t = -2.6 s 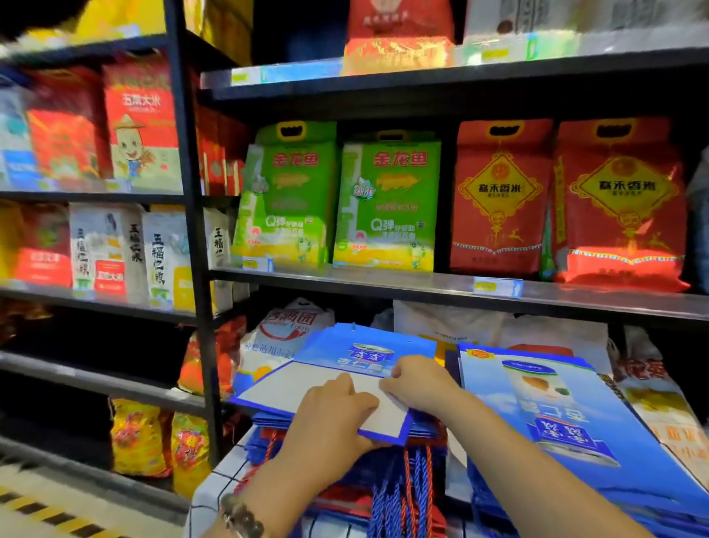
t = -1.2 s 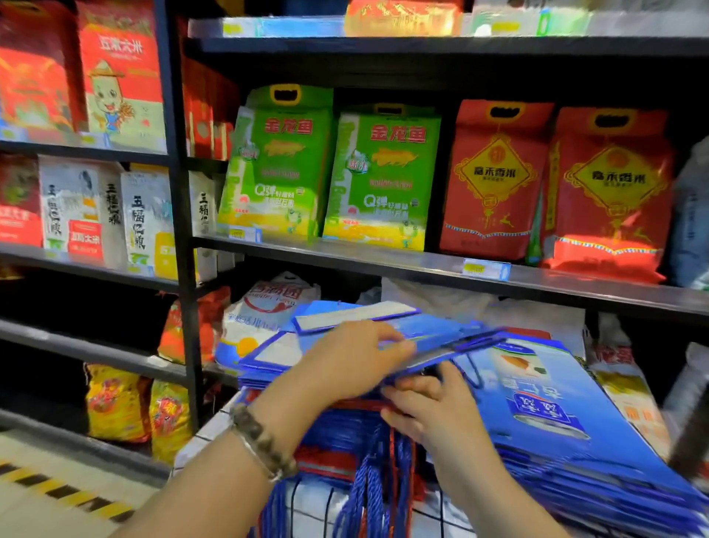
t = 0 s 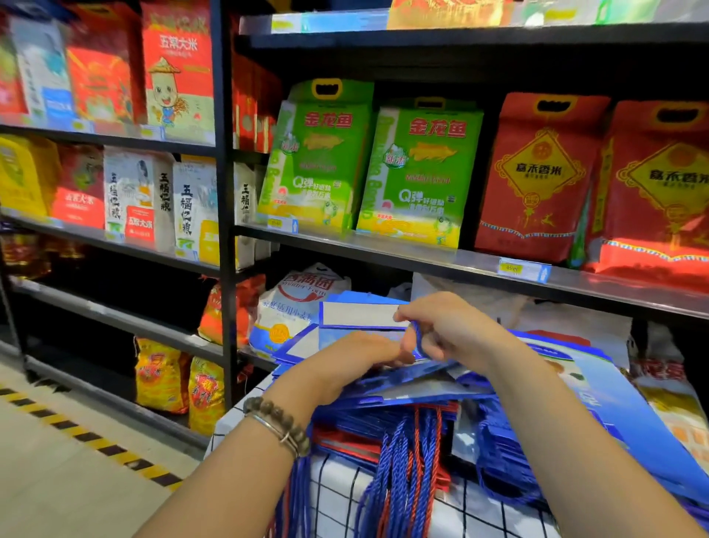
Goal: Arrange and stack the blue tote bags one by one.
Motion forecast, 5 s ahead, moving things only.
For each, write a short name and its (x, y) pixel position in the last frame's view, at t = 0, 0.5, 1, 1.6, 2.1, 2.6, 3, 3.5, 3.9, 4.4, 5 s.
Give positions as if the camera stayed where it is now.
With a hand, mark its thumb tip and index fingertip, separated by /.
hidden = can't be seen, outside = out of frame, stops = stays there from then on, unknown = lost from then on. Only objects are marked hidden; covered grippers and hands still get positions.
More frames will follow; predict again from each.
blue paper tote bag: (388, 353) (385, 355) (392, 353) (397, 357) (394, 357) (398, 354) (398, 353) (393, 354) (391, 301) (420, 261) (393, 349)
left hand: (418, 349)/(414, 370) (389, 346)/(389, 352) (388, 347)/(383, 360) (376, 368)/(368, 368) (377, 373)/(371, 371) (375, 366)/(347, 378) (372, 366)/(353, 383) (354, 330)/(360, 349) (368, 323)/(376, 303) (405, 303)/(418, 274) (387, 355)/(375, 369)
right hand: (399, 312)/(401, 322) (384, 302)/(379, 317) (371, 367)/(390, 384) (373, 413)/(372, 382) (377, 396)/(372, 393) (363, 374)/(373, 391) (370, 373)/(377, 395) (370, 390)/(382, 365) (436, 313)/(419, 301) (474, 306)/(476, 310) (449, 495)/(455, 452)

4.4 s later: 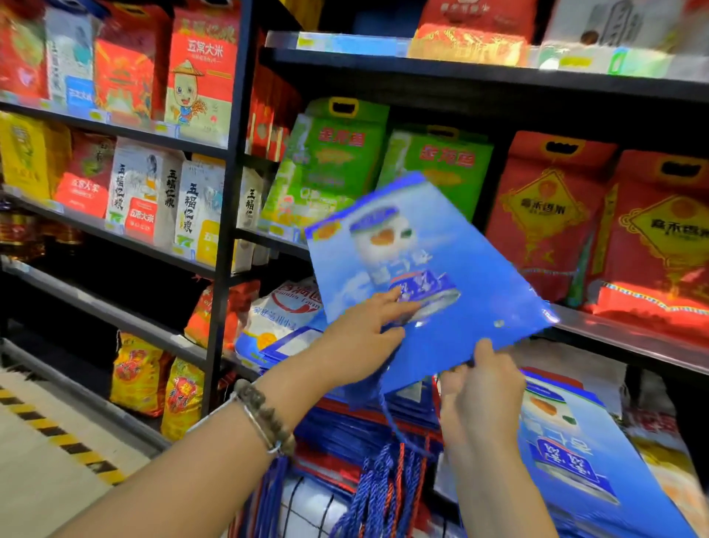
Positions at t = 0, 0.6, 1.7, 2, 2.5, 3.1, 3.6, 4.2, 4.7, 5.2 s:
blue paper tote bag: (421, 283) (382, 370) (363, 372) (372, 377) (367, 374) (377, 370) (379, 367) (384, 373) (382, 380) (390, 371)
left hand: (402, 324)/(417, 296) (377, 377)/(362, 391) (433, 373)/(413, 389) (442, 348)/(434, 369) (417, 422)/(419, 389) (419, 383)/(410, 389) (425, 526)/(411, 482) (439, 400)/(413, 410) (410, 385)/(399, 412) (328, 359)/(317, 353)
right hand: (472, 335)/(475, 339) (429, 537)/(440, 490) (443, 323)/(442, 327) (423, 388)/(428, 391) (422, 402)/(430, 403) (430, 434)/(407, 419) (419, 423)/(401, 416) (413, 444)/(413, 432) (410, 470)/(410, 463) (435, 382)/(461, 401)

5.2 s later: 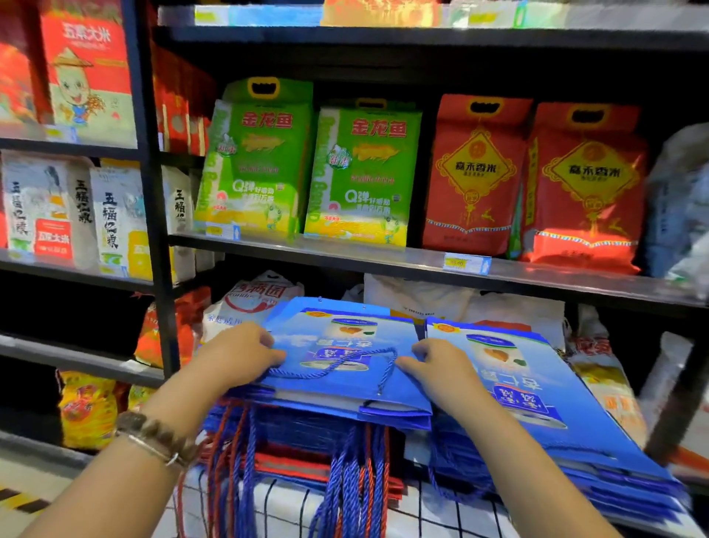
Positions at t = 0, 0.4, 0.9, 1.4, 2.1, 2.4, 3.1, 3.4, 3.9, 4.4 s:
blue paper tote bag: (341, 355) (449, 320) (524, 380) (515, 382) (508, 381) (516, 379) stops
blue paper tote bag: (312, 343) (312, 343) (312, 343) (312, 343) (312, 343) (312, 343) (304, 345) (308, 340) (364, 290) (372, 323)
left hand: (283, 354)/(271, 350) (375, 315)/(377, 298) (456, 373)/(451, 368) (519, 406)/(504, 383) (503, 391)/(498, 402) (433, 346)/(427, 322) (364, 396)/(336, 392) (333, 358)/(352, 341) (293, 319)/(318, 291) (320, 318)/(317, 289)
right hand: (393, 354)/(418, 368) (508, 327)/(511, 309) (583, 399)/(580, 389) (503, 392)/(505, 397) (487, 402)/(503, 391) (492, 368)/(494, 348) (362, 335)/(365, 348) (387, 333)/(397, 341) (406, 300)/(416, 289) (373, 374)/(371, 357)

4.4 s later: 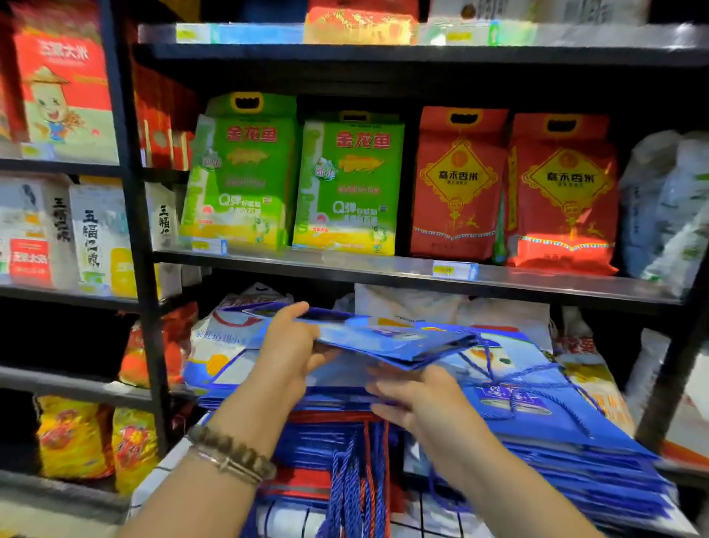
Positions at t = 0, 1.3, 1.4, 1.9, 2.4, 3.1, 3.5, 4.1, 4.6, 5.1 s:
blue paper tote bag: (366, 335) (356, 372) (357, 376) (344, 376) (351, 378) (359, 384) (356, 384) (355, 382) (359, 390) (359, 371)
left hand: (314, 334)/(310, 305) (394, 363)/(397, 384) (365, 365)/(369, 371) (350, 356)/(348, 362) (354, 381)/(346, 402) (359, 409)/(353, 424) (360, 412)/(340, 443) (357, 417)/(333, 454) (341, 418)/(336, 432) (300, 366)/(301, 361)
right hand: (371, 388)/(368, 371) (383, 297)/(381, 284) (386, 319)/(388, 299) (345, 392)/(370, 410) (354, 404)/(356, 395) (369, 423)/(359, 404) (363, 419)/(366, 422) (345, 450)/(353, 469) (338, 500)/(348, 476) (384, 410)/(372, 397)

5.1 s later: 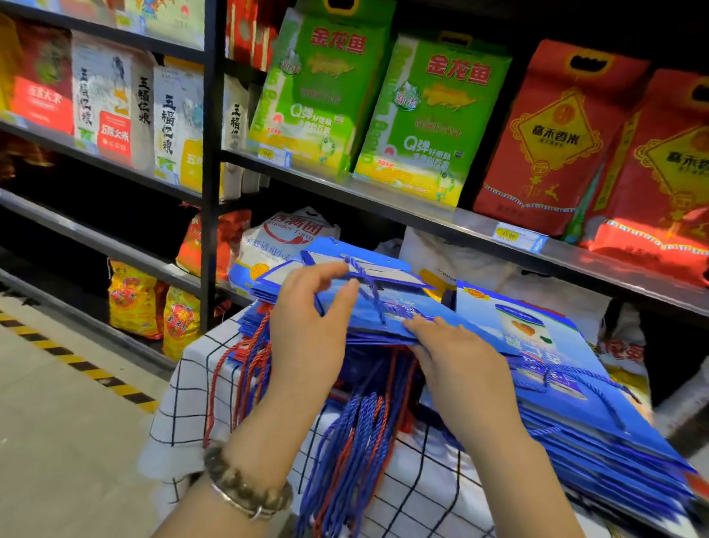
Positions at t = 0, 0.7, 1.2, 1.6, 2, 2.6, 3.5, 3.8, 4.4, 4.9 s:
blue paper tote bag: (399, 305) (418, 183) (387, 298) (373, 294) (354, 298) (359, 293) (364, 293) (364, 291) (371, 290) (369, 288)
left hand: (352, 279)/(356, 273) (393, 270)/(407, 250) (404, 306)/(373, 334) (389, 300)/(385, 300) (448, 264)/(402, 309) (427, 279)/(430, 276) (413, 299)/(398, 300) (427, 304)/(405, 317) (421, 331)/(423, 336) (392, 307)/(399, 319)
right hand: (418, 345)/(408, 330) (465, 280)/(474, 269) (470, 356)/(457, 359) (486, 353)/(463, 356) (474, 262)/(466, 256) (437, 263)/(432, 266) (422, 301)/(428, 324) (419, 324)/(413, 334) (430, 335)/(430, 353) (421, 343)/(420, 346)

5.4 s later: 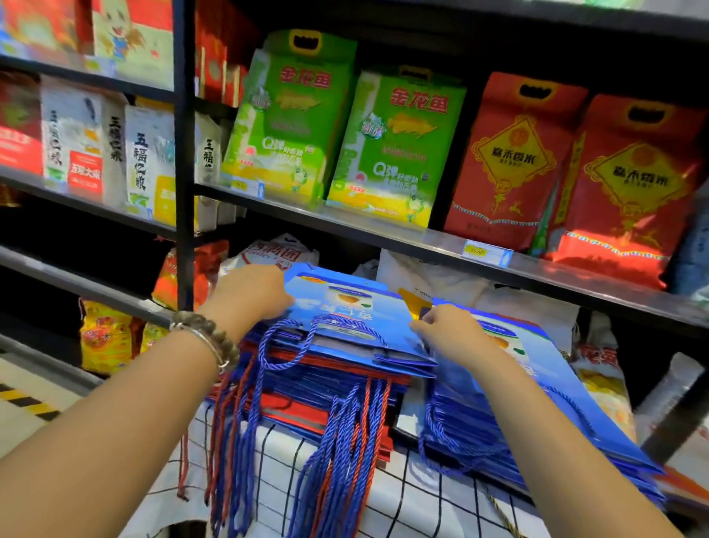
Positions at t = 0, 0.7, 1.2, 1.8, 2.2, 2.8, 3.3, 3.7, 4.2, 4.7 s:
blue paper tote bag: (346, 316) (533, 330) (565, 360) (535, 365) (526, 365) (533, 358) stops
blue paper tote bag: (320, 309) (320, 309) (320, 309) (320, 309) (320, 309) (320, 309) (317, 308) (320, 315) (375, 283) (388, 286)
left hand: (291, 293)/(271, 293) (456, 313)/(429, 317) (487, 336)/(467, 331) (514, 398)/(485, 370) (520, 405)/(486, 375) (483, 328)/(490, 319) (382, 367)/(365, 336) (371, 343)/(366, 335) (321, 288)/(349, 275) (297, 293)/(307, 255)
right hand: (410, 323)/(430, 341) (565, 350)/(566, 350) (592, 377)/(599, 372) (500, 392)/(517, 376) (499, 397)/(514, 380) (494, 364)/(504, 362) (356, 323)/(366, 328) (381, 315)/(388, 331) (478, 257)/(430, 275) (446, 306)/(457, 292)

